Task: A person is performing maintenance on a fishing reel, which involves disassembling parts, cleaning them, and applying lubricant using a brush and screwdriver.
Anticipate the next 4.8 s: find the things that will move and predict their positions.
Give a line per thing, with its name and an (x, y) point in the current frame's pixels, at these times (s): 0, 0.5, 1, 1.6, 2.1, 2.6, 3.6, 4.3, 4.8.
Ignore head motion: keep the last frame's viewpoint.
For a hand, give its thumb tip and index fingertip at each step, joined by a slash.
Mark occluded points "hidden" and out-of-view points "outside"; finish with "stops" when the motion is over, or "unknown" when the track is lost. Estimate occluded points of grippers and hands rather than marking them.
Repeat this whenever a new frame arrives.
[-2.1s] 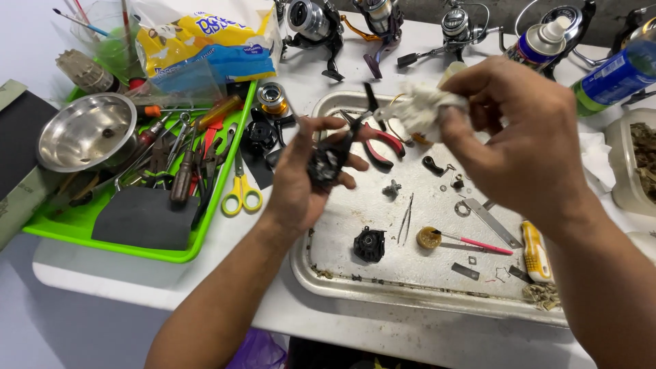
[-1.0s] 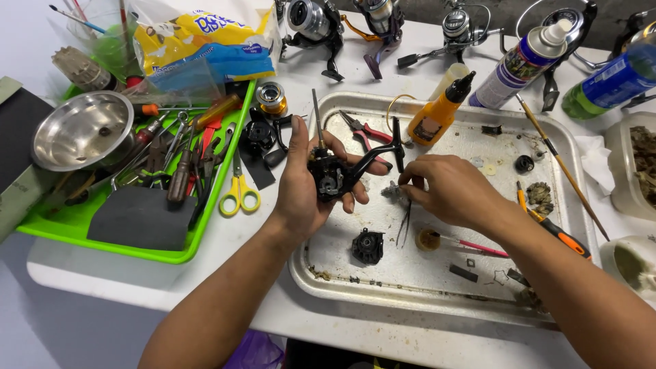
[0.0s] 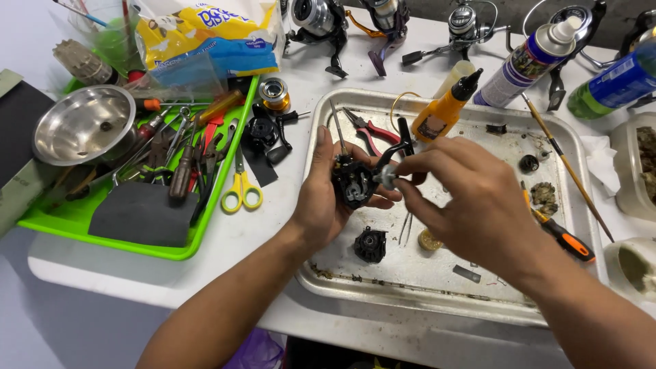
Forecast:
black fishing reel body: (354, 182) (352, 183) (355, 182) (355, 183) (355, 182) (352, 174) (362, 202) (364, 207) (363, 189)
silver drive gear: (386, 177) (363, 180) (362, 177) (361, 178) (361, 174) (362, 170) (385, 157) (387, 145) (373, 187)
left hand: (321, 132)/(370, 162) (318, 132)/(365, 161) (320, 129)/(364, 162) (320, 128)/(375, 160) (319, 129)/(385, 155) (307, 126)/(356, 155) (331, 137)/(378, 185) (334, 137)/(380, 191) (322, 136)/(377, 169)
right hand: (396, 183)/(401, 169) (372, 179)/(377, 168) (376, 179)/(376, 167) (370, 179)/(371, 170) (373, 173)/(374, 167) (372, 170)/(377, 166) (395, 151)/(398, 152) (398, 141)/(393, 143) (381, 194)/(387, 178)

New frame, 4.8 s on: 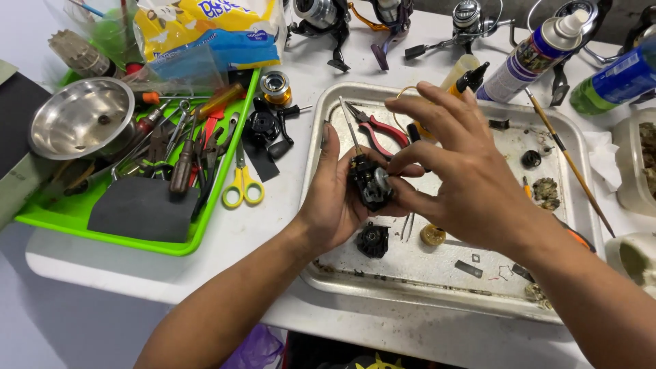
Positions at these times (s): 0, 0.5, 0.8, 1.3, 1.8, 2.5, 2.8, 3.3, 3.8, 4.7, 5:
black fishing reel body: (368, 183) (367, 181) (367, 178) (366, 177) (370, 182) (370, 184) (369, 185) (373, 191) (381, 210) stops
silver drive gear: (381, 181) (379, 177) (380, 172) (380, 173) (383, 178) (382, 180) (379, 180) (379, 189) (385, 212) stops
left hand: (327, 130)/(383, 163) (322, 127)/(376, 161) (323, 126)/(375, 158) (324, 131)/(371, 156) (329, 140)/(380, 160) (327, 137)/(382, 154) (325, 132)/(380, 167) (334, 132)/(381, 172) (355, 144)/(400, 200) stops
right hand: (388, 188)/(394, 173) (383, 181)/(393, 168) (387, 176)/(397, 169) (384, 177)/(397, 171) (394, 177)/(400, 167) (388, 178)/(397, 171) (383, 170)/(389, 168) (389, 178)/(395, 158) (390, 113)/(390, 141) (388, 141)/(389, 161) (389, 143)/(388, 160)

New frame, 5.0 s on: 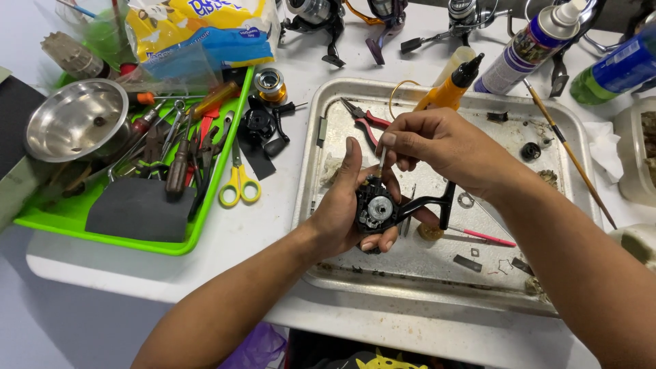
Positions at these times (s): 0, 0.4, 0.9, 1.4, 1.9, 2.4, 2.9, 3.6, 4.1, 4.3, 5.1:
black fishing reel body: (376, 207) (355, 185) (307, 145) (287, 136) (284, 137) (294, 137) (288, 140) (301, 146) (279, 137) (274, 136) (300, 151)
silver drive gear: (380, 208) (358, 184) (311, 142) (290, 133) (287, 134) (296, 135) (289, 137) (303, 143) (280, 134) (275, 132) (306, 151)
yellow screwdriver: (528, 215) (528, 215) (528, 215) (528, 215) (528, 215) (528, 215) (528, 215) (536, 223) (592, 223) (527, 233) (351, 256)
left hand: (351, 140)/(395, 201) (318, 122)/(369, 166) (239, 103)/(314, 117) (211, 99)/(286, 105) (209, 96)/(285, 105) (225, 95)/(300, 107) (214, 98)/(293, 108) (285, 104)/(312, 111) (258, 93)/(289, 102) (250, 92)/(282, 101) (318, 120)/(320, 120)
right hand: (382, 140)/(382, 157) (452, 121)/(442, 134) (560, 213)/(554, 193) (359, 178)/(355, 155) (379, 173)/(372, 149) outside/(625, 192) outside (524, 224)/(545, 212) (579, 231)/(593, 201) (521, 248)/(510, 212) (369, 268)/(353, 251)

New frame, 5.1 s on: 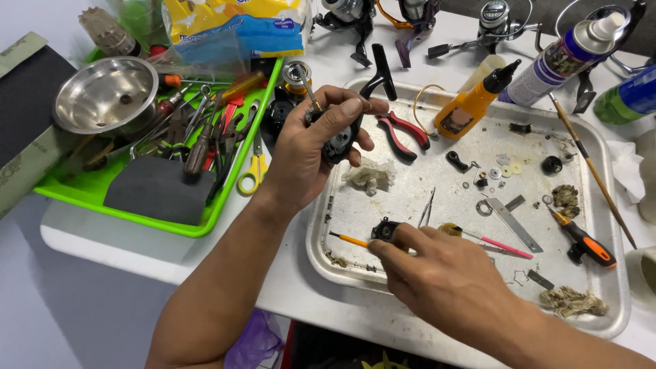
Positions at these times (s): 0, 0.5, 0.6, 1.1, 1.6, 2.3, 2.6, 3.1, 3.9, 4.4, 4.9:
black fishing reel body: (334, 136) (384, 182) (387, 185) (389, 181) (390, 181) (394, 188) (399, 189) (386, 176) (387, 184) (386, 183) (396, 186)
silver drive gear: (340, 137) hidden hidden hidden hidden hidden hidden (392, 180) (391, 181) (391, 182) (403, 185)
yellow screwdriver: (374, 246) (539, 218) (548, 216) (528, 215) (544, 217) (558, 215) (555, 219) (551, 240) (519, 232) (559, 227) (528, 221)
left hand: (357, 106)/(356, 108) (425, 185)/(438, 180) (429, 192)/(443, 183) (432, 193)/(436, 187) (430, 193)/(432, 191) (429, 201)/(429, 196) (437, 207)/(435, 193) (409, 156)/(419, 150) (394, 146)/(416, 153) (383, 134)/(422, 153) (385, 137)/(426, 158)
right hand: (387, 262)/(372, 244) (524, 227)/(499, 210) (526, 225)/(504, 208) (511, 225)/(485, 209) (515, 230)/(494, 212) (520, 232)/(507, 228) (516, 239)/(507, 217) (526, 256)/(522, 254) (510, 252)/(515, 250) (542, 244)/(535, 243) (503, 236)/(494, 231)

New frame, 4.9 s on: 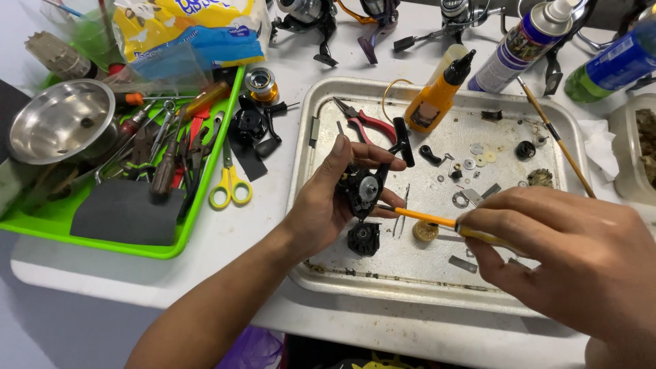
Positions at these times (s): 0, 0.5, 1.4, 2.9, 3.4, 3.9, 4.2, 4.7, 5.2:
silver drive gear: (368, 189) (375, 193) (380, 192) stops
yellow screwdriver: (467, 229) (457, 230) (452, 221) stops
left hand: (344, 142)/(390, 158) (351, 148)/(395, 163) (363, 159)/(397, 168) (379, 170)/(398, 169) (378, 171)/(397, 168) (378, 178)/(398, 168) (379, 208)/(400, 168) stops
right hand: (469, 234)/(460, 229) (465, 235)/(453, 231) (457, 233)/(460, 221) (453, 243)/(467, 227) (461, 242)/(469, 222) (461, 241)/(470, 221) (445, 230)/(463, 223) (442, 235)/(460, 220) (432, 245)/(468, 227)

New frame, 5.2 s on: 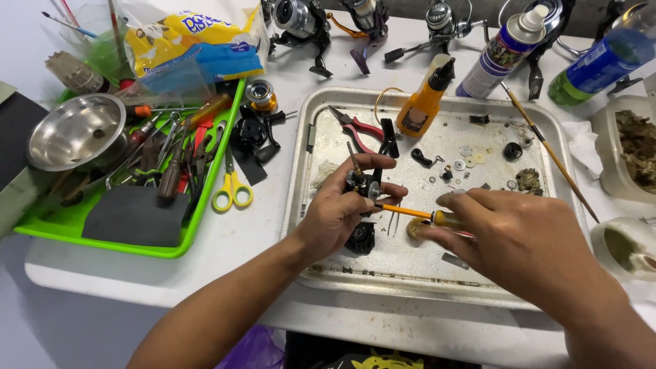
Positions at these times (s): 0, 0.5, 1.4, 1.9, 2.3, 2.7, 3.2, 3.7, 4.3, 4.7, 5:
yellow screwdriver: (442, 218) (442, 220) (438, 215) (439, 217) (438, 219) (438, 218) (435, 218) (432, 213) (424, 216) (421, 215) (430, 213)
right hand: (422, 239)/(455, 221) (419, 245)/(438, 201) (432, 239)/(429, 187) (441, 244)/(446, 208) (427, 239)/(444, 210) (425, 242)/(441, 202) (446, 239)/(449, 217) (438, 217)/(446, 217) (422, 221)/(439, 227) (428, 216)/(451, 228) (430, 221)/(449, 221)

